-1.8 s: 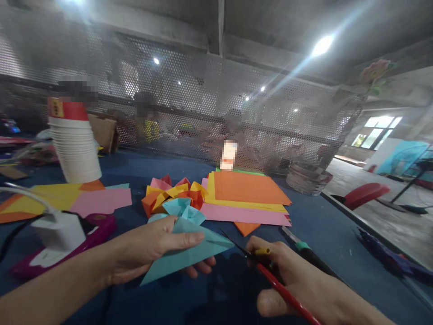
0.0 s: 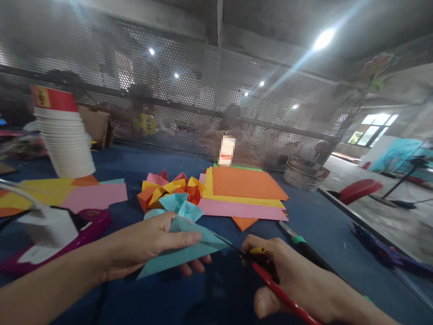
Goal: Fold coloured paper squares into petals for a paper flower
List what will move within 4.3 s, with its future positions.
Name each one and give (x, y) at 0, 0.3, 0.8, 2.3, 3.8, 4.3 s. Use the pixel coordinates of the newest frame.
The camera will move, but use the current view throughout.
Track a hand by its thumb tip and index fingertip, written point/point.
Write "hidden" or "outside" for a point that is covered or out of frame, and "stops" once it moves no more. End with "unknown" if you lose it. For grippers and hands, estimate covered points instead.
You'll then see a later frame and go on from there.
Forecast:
light blue paper square: (185, 246) (185, 246) (185, 247) (188, 257) (195, 277) (196, 278)
scissors with red and yellow handles: (260, 265) (261, 265) (261, 266) (257, 273) (251, 281) (252, 284)
left hand: (210, 235)/(214, 252) (209, 236)/(213, 250) (210, 236)/(214, 252) (212, 246)/(218, 262) (218, 268)/(221, 294) (219, 270)/(223, 301)
right hand: (244, 316)/(255, 273) (242, 310)/(256, 271) (244, 318)/(255, 274) outside/(259, 284) outside/(255, 296) (231, 323)/(247, 300)

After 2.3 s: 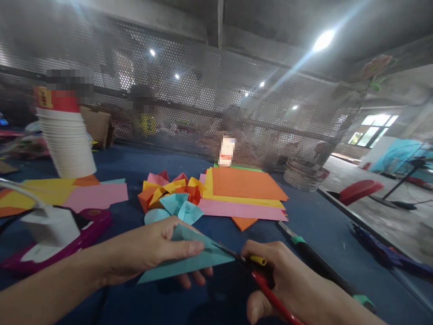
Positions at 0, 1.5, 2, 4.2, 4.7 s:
light blue paper square: (188, 255) (195, 275) (196, 277) (187, 226) (196, 255)
scissors with red and yellow handles: (256, 272) (250, 280) (251, 283) (278, 240) (278, 240)
left hand: (212, 245)/(218, 261) (218, 266)/(221, 292) (219, 268)/(223, 299) (197, 203)/(209, 213) (210, 221)/(224, 256)
right hand: outside/(258, 283) (238, 324)/(254, 295) (231, 321)/(247, 299) (212, 286)/(190, 280) (231, 238)/(230, 245)

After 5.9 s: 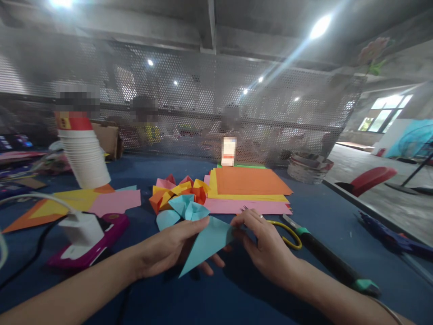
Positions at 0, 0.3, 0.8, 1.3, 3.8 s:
light blue paper square: (208, 242) (208, 241) (211, 244) (213, 254) (217, 263)
left hand: (212, 216)/(229, 241) (210, 215)/(228, 242) (221, 237)/(224, 240) unknown
right hand: (243, 232)/(234, 233) (239, 235)/(219, 219) (241, 243)/(222, 244) (244, 254)/(229, 265) (233, 252)/(247, 261)

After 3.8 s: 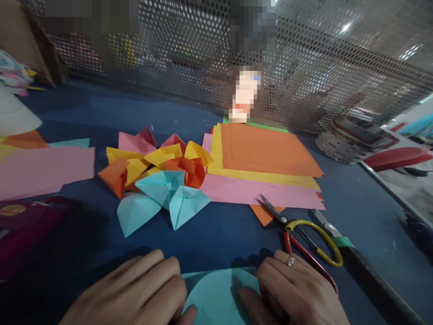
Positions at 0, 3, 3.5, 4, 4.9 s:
light blue paper square: (220, 296) (221, 321) (223, 316) (211, 321) outside
right hand: (247, 281)/(272, 306) outside outside outside/(219, 281) unknown

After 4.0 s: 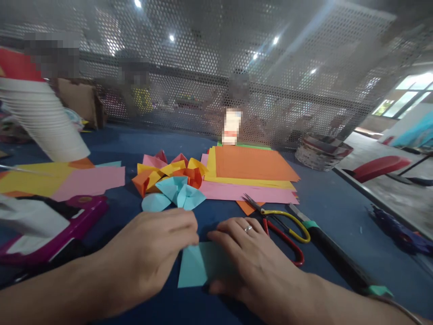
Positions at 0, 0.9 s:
light blue paper square: (204, 265) (214, 276)
right hand: (210, 283)/(209, 241) (229, 280)/(214, 281)

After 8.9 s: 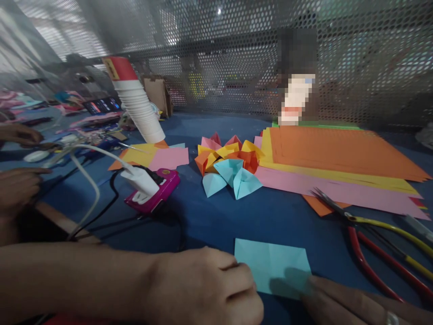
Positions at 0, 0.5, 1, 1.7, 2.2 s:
light blue paper square: (273, 268) (274, 271) (274, 271) (270, 273) (295, 287)
left hand: (240, 324)/(246, 306) (223, 323)/(210, 319) (248, 239)/(258, 254) (261, 221)/(280, 235) (258, 242)/(290, 261)

